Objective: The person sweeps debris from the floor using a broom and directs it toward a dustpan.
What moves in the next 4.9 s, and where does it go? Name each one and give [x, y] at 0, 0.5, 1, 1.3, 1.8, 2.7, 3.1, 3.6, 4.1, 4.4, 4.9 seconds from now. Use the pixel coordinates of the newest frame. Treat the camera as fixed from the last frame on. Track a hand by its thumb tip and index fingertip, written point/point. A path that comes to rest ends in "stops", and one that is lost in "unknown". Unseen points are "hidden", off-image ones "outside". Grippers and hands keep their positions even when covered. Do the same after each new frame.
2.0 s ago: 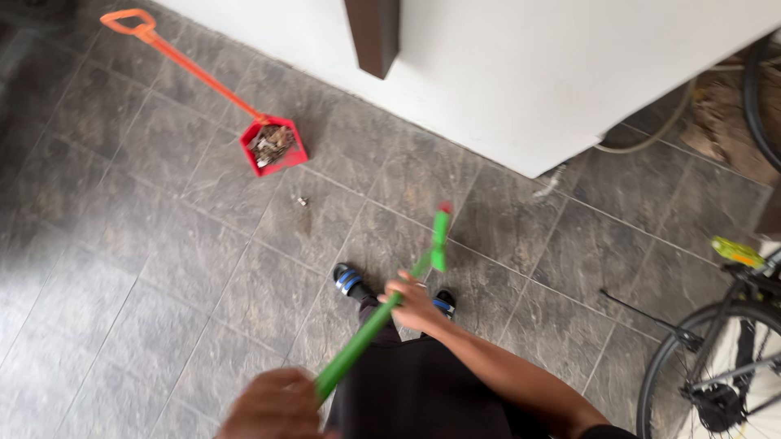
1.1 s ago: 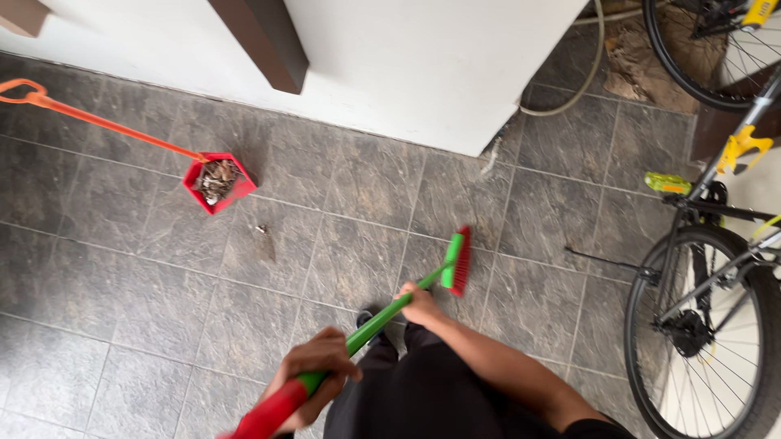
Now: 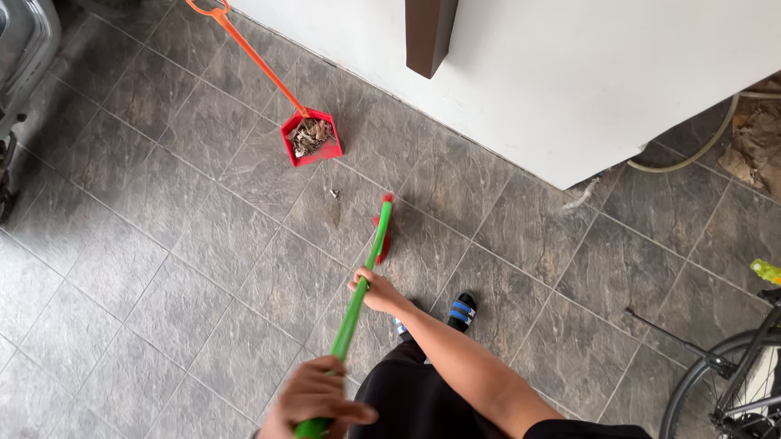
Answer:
green broom with red bristles: [359, 296] [462, 331] [463, 351] [431, 334] outside outside [642, 427] [677, 432] [608, 396] [590, 399] outside
left hand: [362, 418]/[357, 419] [396, 389]/[389, 389] [432, 432]/[436, 431] [364, 387]/[363, 385] outside outside outside outside outside outside outside
right hand: [348, 283]/[358, 284] [460, 325]/[465, 313] [443, 326]/[447, 332] [417, 330]/[426, 329] outside [639, 429]/[649, 425] [584, 384]/[590, 394] [623, 394]/[626, 398] [559, 356]/[561, 366] [541, 370]/[545, 374] [579, 415]/[587, 410]

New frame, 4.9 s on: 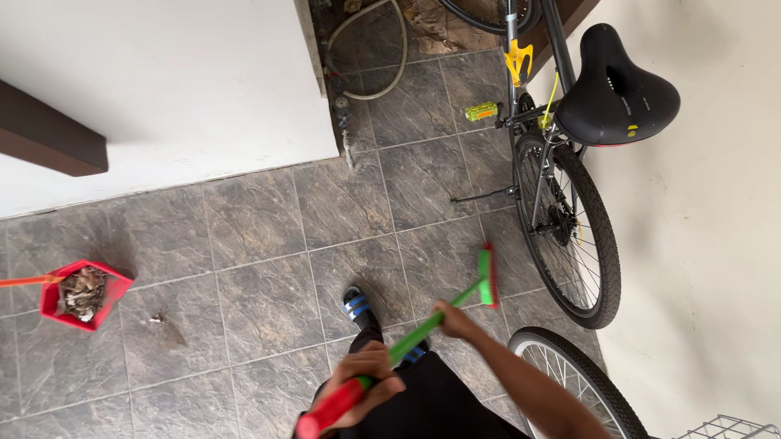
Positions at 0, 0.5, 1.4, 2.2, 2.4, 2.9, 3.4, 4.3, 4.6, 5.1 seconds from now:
green broom with red bristles: [428, 326] [302, 301] [298, 253] [406, 186] [391, 180] [457, 137] [412, 160] [460, 106] [432, 116] [462, 114]
left hand: [400, 384]/[380, 384] [267, 419]/[259, 418] [309, 349]/[313, 346] [422, 208]/[408, 220] [428, 215]/[411, 234] [435, 149]/[434, 136] [413, 173]/[413, 159] [462, 94]/[464, 99] [461, 88]/[454, 98] [463, 118]/[465, 119]
right hand: [426, 318]/[428, 309] [296, 300]/[311, 300] [290, 262]/[306, 256] [395, 203]/[411, 200] [379, 208]/[393, 201] [451, 155]/[456, 150] [407, 191]/[411, 186] [457, 132]/[461, 126] [425, 153]/[429, 149] [467, 125]/[461, 120]

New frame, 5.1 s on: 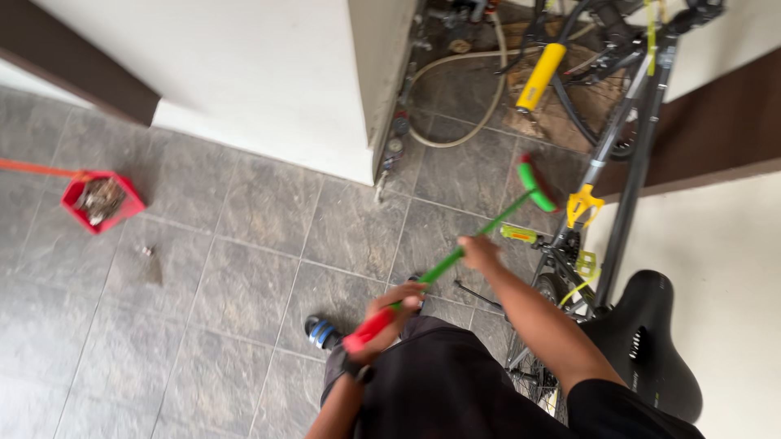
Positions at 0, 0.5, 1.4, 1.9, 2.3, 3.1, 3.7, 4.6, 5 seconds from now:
green broom with red bristles: [448, 262] [433, 261] [442, 307] [355, 314] [365, 302] [324, 346] [267, 353] [193, 385] [191, 410]
left hand: [416, 299]/[424, 293] [412, 299]/[415, 301] [384, 334]/[391, 328] [300, 389]/[302, 388] [292, 410]/[293, 404] outside outside outside outside
right hand: [463, 257]/[460, 249] [434, 264]/[435, 251] [451, 297]/[454, 290] [356, 303]/[371, 303] [375, 291]/[382, 286] [334, 334]/[347, 330] [283, 325]/[300, 323] [218, 354]/[238, 350] [186, 399]/[206, 390]

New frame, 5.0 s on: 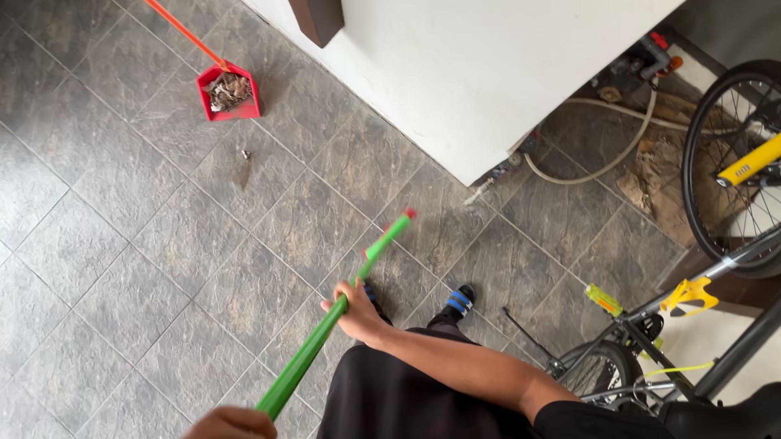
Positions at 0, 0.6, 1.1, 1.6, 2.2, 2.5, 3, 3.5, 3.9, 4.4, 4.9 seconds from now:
green broom with red bristles: [334, 315] [350, 269] [482, 306] [418, 300] [525, 304] [503, 296] [566, 244] [565, 237] [585, 220] [621, 257] [604, 254]
left hand: [276, 425]/[270, 429] [361, 418]/[369, 408] [435, 348]/[446, 338] [418, 420]/[424, 402] [501, 369]/[504, 358] [495, 375]/[500, 368] [576, 322]/[576, 301] [623, 312]/[618, 284] [649, 291]/[634, 274] [712, 356]/[687, 313] [727, 346]/[709, 308]
right hand: [325, 303]/[339, 304] [334, 257]/[344, 258] [480, 293]/[484, 292] [398, 288]/[409, 292] [503, 293]/[515, 296] [472, 291]/[484, 293] [536, 239]/[543, 240] [524, 232]/[532, 236] [547, 215]/[555, 217] [567, 256]/[574, 259] [550, 255]/[557, 256]

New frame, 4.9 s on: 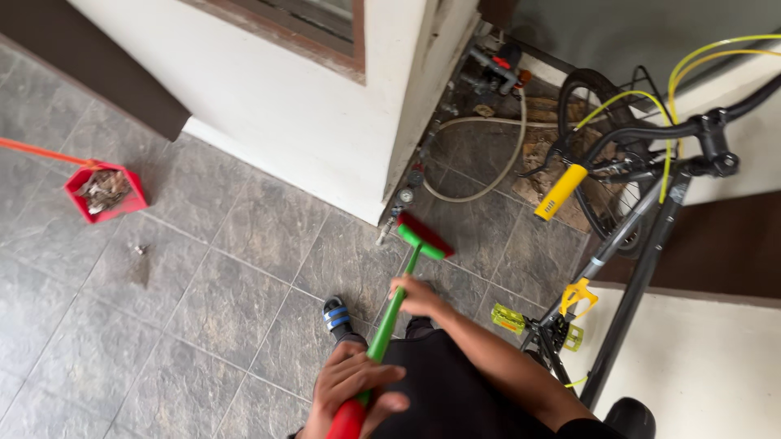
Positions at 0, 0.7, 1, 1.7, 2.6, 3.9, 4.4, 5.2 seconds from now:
green broom with red bristles: [394, 305] [479, 281] [438, 296] [544, 246] [563, 233] [576, 232] [559, 244] [574, 232]
left hand: [408, 414]/[396, 375] [462, 351]/[462, 336] [436, 408]/[429, 394] [565, 285]/[558, 275] [598, 269]/[598, 258] [617, 276]/[617, 268] [622, 278]/[621, 270] [633, 276]/[624, 261]
right hand: [390, 300]/[397, 298] [467, 265]/[479, 255] [424, 293]/[440, 294] [523, 234]/[534, 225] [544, 225]/[553, 205] [549, 225]/[556, 213] [527, 235]/[530, 229] [543, 221]/[545, 221]

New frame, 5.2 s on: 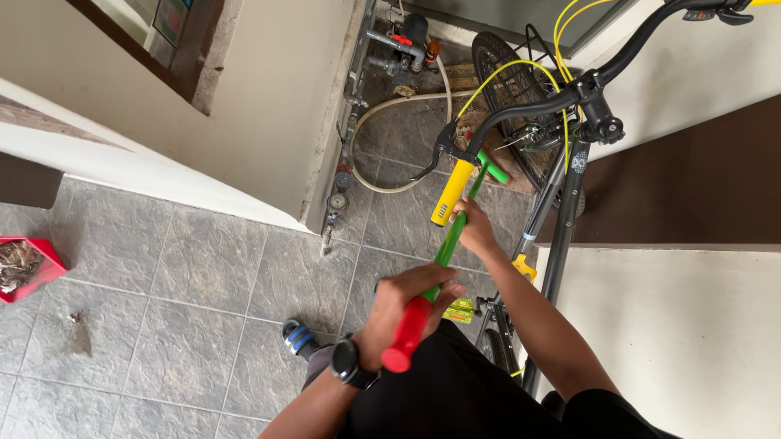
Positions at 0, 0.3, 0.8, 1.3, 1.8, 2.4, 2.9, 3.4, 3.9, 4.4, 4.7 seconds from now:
green broom with red bristles: [454, 233] [437, 258] [450, 250] [440, 265] [423, 290] [414, 293] [415, 274] [433, 285] [428, 291] [431, 265] [411, 277]
left hand: [462, 292]/[455, 276] [455, 323]/[442, 304] [441, 313]/[436, 300] [433, 369]/[418, 334] [424, 408]/[406, 365] [400, 358]/[395, 348] [396, 332]/[394, 320] [397, 379]/[398, 369] [388, 369]/[400, 360] [391, 310]/[403, 297] [355, 348]/[372, 339]
right hand: [449, 216]/[452, 215] [427, 247]/[437, 247] [446, 234]/[451, 231] [441, 244]/[448, 241] [424, 267]/[432, 267] [415, 269]/[421, 269] [422, 251]/[426, 251] [440, 257]/[444, 258] [435, 266]/[443, 266] [438, 245]/[452, 236] [417, 257]/[431, 258]

